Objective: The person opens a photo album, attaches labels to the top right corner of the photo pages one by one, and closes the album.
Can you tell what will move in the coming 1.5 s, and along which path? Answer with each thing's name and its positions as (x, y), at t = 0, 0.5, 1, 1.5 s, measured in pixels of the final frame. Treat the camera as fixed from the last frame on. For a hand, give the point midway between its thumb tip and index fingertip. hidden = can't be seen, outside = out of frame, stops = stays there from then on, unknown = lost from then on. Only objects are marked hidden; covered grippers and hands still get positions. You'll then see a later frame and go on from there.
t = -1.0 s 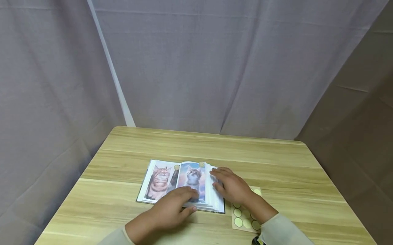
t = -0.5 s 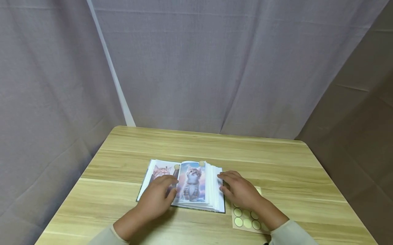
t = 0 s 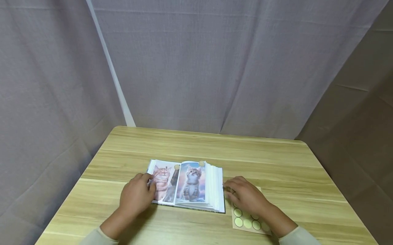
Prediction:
left hand: (160, 180) (150, 188) (151, 189) unknown

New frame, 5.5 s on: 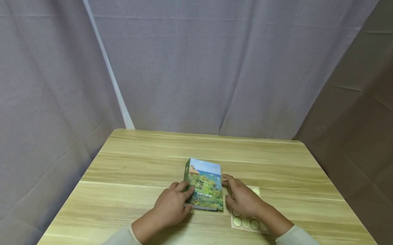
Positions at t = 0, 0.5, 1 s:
right hand: (229, 184) (218, 194) unknown

